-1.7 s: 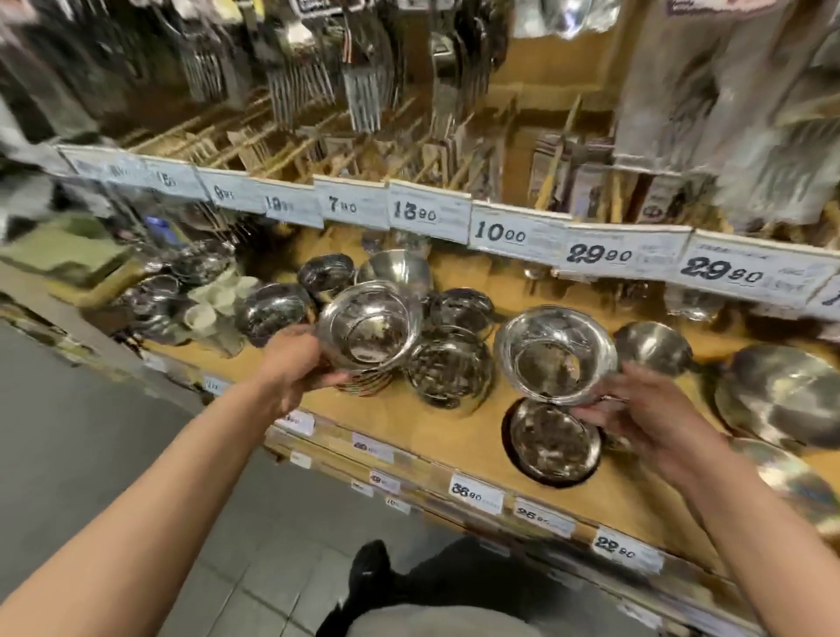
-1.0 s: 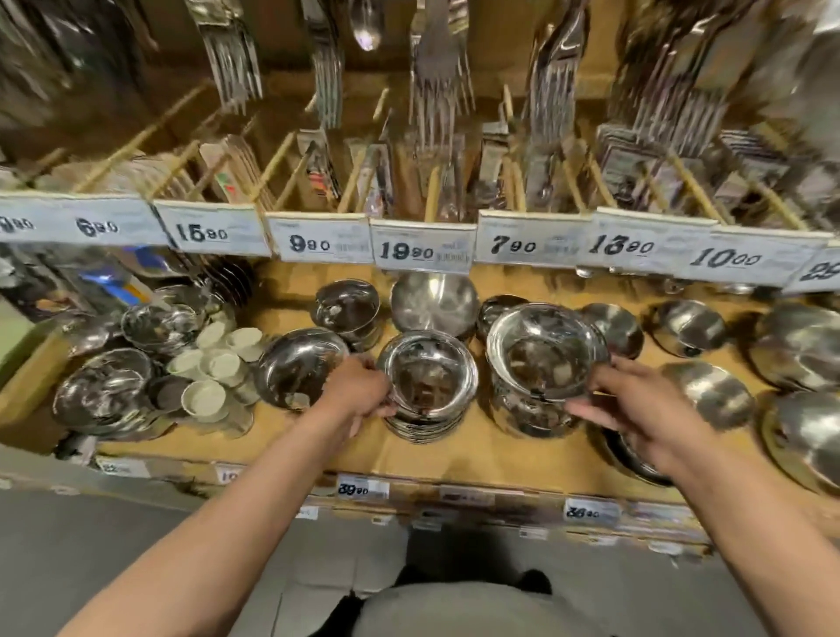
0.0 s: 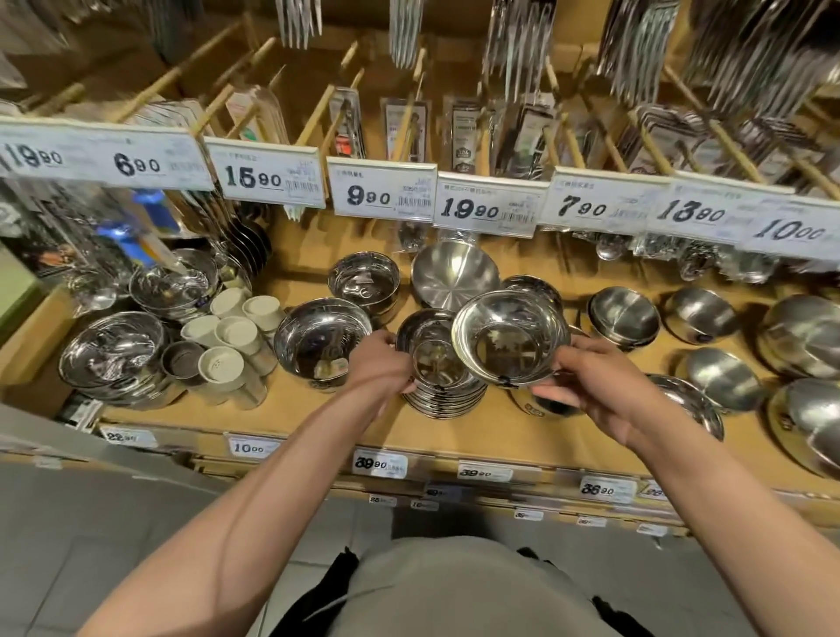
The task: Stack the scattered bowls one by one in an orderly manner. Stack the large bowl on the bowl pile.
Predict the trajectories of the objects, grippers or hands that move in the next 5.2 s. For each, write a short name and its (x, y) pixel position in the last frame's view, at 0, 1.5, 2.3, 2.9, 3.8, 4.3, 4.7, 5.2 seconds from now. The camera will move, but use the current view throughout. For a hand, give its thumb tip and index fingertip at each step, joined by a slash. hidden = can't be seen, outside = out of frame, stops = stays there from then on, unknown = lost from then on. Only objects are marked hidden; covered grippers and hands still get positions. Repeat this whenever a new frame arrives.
shiny wide-rimmed steel bowl: (509, 338) (448, 342) (449, 346) (448, 345) (442, 341) stops
left hand: (408, 358)/(403, 340) (394, 349)/(402, 341) (403, 337)/(419, 344) (403, 338)/(424, 335) (432, 364)/(446, 362) (521, 386)/(533, 382) (642, 425)/(651, 417) (662, 440)/(658, 433)
right hand: (543, 366)/(531, 353) (475, 378)/(484, 365) (496, 350)/(472, 358) (497, 345)/(470, 345) (669, 436)/(654, 424) (762, 476)/(746, 469) outside outside

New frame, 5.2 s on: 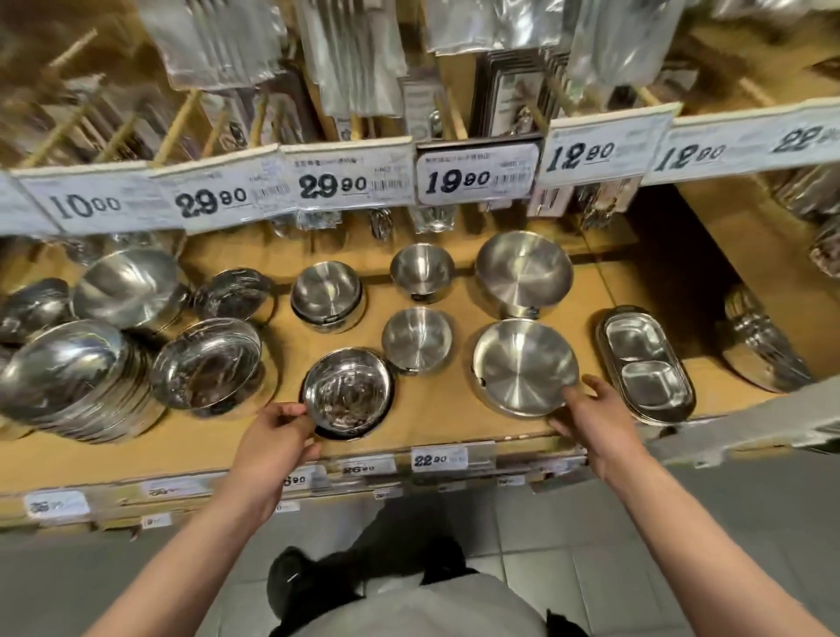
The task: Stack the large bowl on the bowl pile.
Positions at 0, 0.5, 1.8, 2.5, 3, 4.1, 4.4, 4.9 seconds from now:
large brushed steel bowl: (525, 366) (521, 371) (528, 367) (519, 365) (525, 400) hidden hidden hidden
large brushed steel bowl: (522, 273) (522, 273) (522, 273) (526, 269) (509, 336) (512, 355) (517, 354) (523, 354)
left hand: (311, 422)/(314, 415) (311, 429)/(310, 417) (500, 378)/(493, 377) (484, 385)/(472, 380) (452, 334)/(465, 338) (472, 359)/(472, 355) (470, 358)/(481, 364) (474, 344)/(482, 361)
right hand: (555, 381)/(572, 372) (550, 390)/(558, 371) (556, 329)/(567, 328) (561, 279)/(561, 276) (557, 347)/(550, 337) (567, 356)/(563, 340) (571, 359)/(569, 345) (570, 363)/(569, 365)

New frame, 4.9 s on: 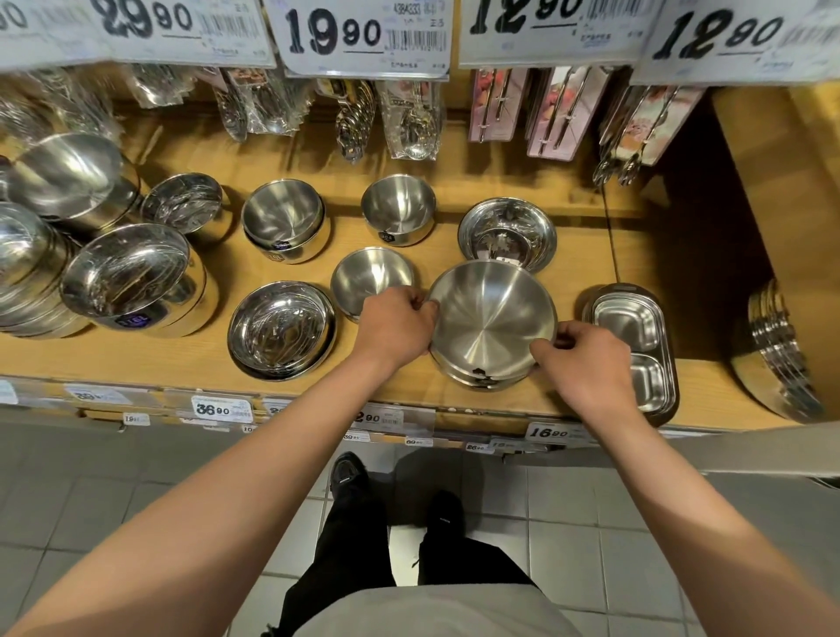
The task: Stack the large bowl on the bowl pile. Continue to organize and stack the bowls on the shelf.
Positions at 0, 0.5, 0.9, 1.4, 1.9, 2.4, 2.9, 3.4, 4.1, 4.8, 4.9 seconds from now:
large brushed steel bowl: (492, 320) (493, 322) (480, 321) (477, 327) (463, 318) stops
shiny wide-rimmed steel bowl: (507, 235) (507, 235) (507, 235) (507, 235) (508, 238) (530, 214) (501, 223) (368, 273) (349, 273) (271, 324) (271, 325)
small polished steel bowl: (281, 328) (281, 328) (281, 328) (281, 328) (281, 328) (281, 328) (281, 328) (279, 326) (255, 326) (150, 381) (152, 383)
small brushed steel bowl: (373, 280) (373, 280) (373, 280) (373, 280) (377, 279) (391, 268) stops
left hand: (429, 299)/(433, 320) (438, 310)/(434, 319) (429, 319)/(423, 332) (406, 321)/(411, 337) (379, 303)/(378, 306) (392, 294)/(395, 311) (257, 356)/(260, 366) (265, 347)/(255, 357) (241, 328)/(242, 332) (118, 411)/(128, 391) (120, 411)/(130, 393)
right hand: (536, 340)/(535, 341) (538, 337)/(546, 347) (528, 335)/(534, 332) (535, 315)/(541, 314) (533, 256)/(544, 263) (552, 229)/(554, 229) (532, 249)/(528, 249) (407, 291)/(412, 271) (382, 309)/(396, 293) (315, 329)/(309, 328) (318, 330)/(306, 331)

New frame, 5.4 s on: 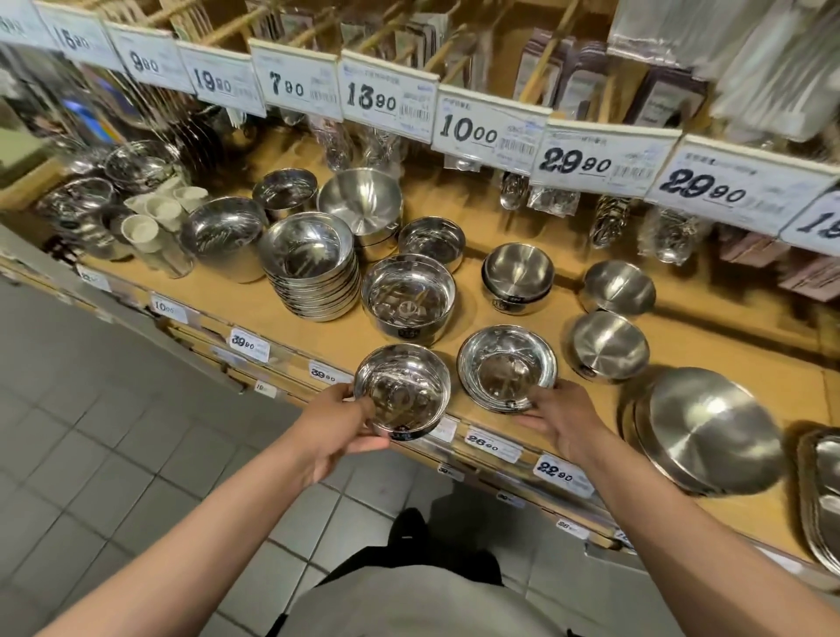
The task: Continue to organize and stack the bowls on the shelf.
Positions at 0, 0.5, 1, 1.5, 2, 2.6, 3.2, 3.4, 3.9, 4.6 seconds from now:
shiny wide-rimmed steel bowl: (507, 368) (633, 357) (685, 394) (499, 329) (276, 308) (225, 291) (219, 227) (232, 218) (343, 236) (277, 220)
shiny wide-rimmed steel bowl: (507, 373) (631, 364) (683, 402) (500, 341) (275, 320) (221, 298) (215, 231) (226, 222) (337, 241) (273, 225)
small polished steel bowl: (402, 390) (484, 379) (508, 360) hidden hidden (495, 353) stops
left hand: (374, 412)/(374, 398) (460, 390)/(459, 384) (491, 367)/(483, 368) (450, 359)/(440, 333) (208, 323)/(239, 333) (184, 290)/(193, 290) (180, 230)/(183, 233) (200, 213)/(213, 212) (304, 224)/(326, 197) (257, 213)/(255, 209)
right hand: (521, 393)/(526, 382) (654, 397)/(648, 388) (705, 434)/(698, 425) (528, 363)/(525, 348) (320, 312)/(310, 297) (267, 307)/(266, 270) (260, 244)/(257, 216) (268, 244)/(264, 213) (378, 260)/(374, 237) (316, 237)/(300, 229)

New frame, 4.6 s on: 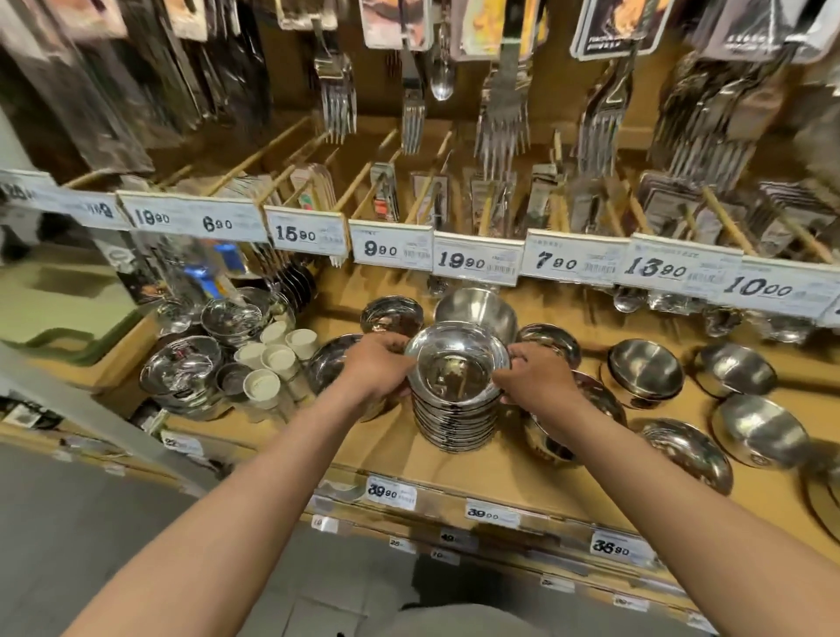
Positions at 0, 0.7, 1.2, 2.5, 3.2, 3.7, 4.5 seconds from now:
medium polished steel bowl: (584, 414) (584, 414) (584, 414) (573, 411) (657, 400) (810, 475) (569, 442)
small polished steel bowl: hidden hidden hidden hidden (576, 430) (571, 435) (518, 418)
left hand: (425, 358)/(424, 354) (427, 362)/(433, 345) (421, 363)/(429, 350) (498, 415)/(512, 407) (521, 456)/(529, 453) (555, 451)/(553, 462) (487, 442)/(483, 432)
right hand: (496, 374)/(488, 371) (497, 383)/(491, 376) (496, 384)/(490, 380) (595, 428)/(600, 434) (687, 428)/(683, 417) outside/(839, 504) (590, 466)/(584, 464)

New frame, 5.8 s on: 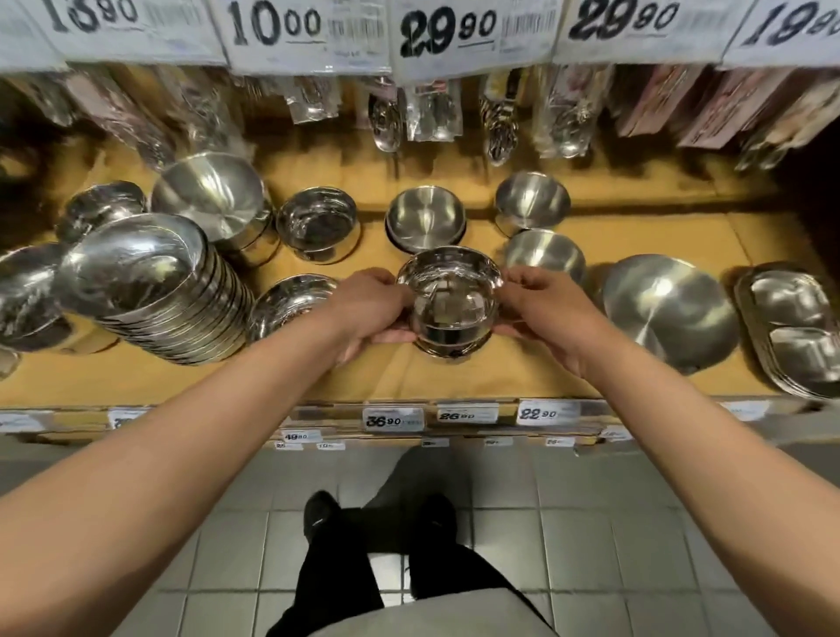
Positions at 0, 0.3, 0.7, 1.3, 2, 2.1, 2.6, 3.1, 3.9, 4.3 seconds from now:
small polished steel bowl: (451, 345) (451, 345) (451, 345) (451, 345) (448, 340) (447, 341) (441, 340) (435, 342) (449, 342) (472, 345)
small polished steel bowl: (450, 297) (452, 308) (469, 281) (450, 304) (448, 304) (446, 305) (441, 305) (434, 307) (448, 314) (471, 316)
left hand: (414, 298)/(414, 299) (412, 286)/(425, 294) (439, 299)/(423, 292) (419, 313)/(396, 305) (413, 311)/(407, 292) (409, 312)/(406, 294) (407, 308)/(404, 289) (402, 312)/(394, 293) (413, 330)/(417, 330) (441, 329)/(439, 321)
right hand: (491, 290)/(485, 294) (489, 279)/(480, 284) (483, 302)/(510, 278) (481, 285)/(489, 277) (484, 312)/(480, 310) (485, 310)/(485, 312) (478, 309)/(473, 307) (470, 311)/(457, 290) (488, 315)/(479, 318) (522, 314)/(506, 316)

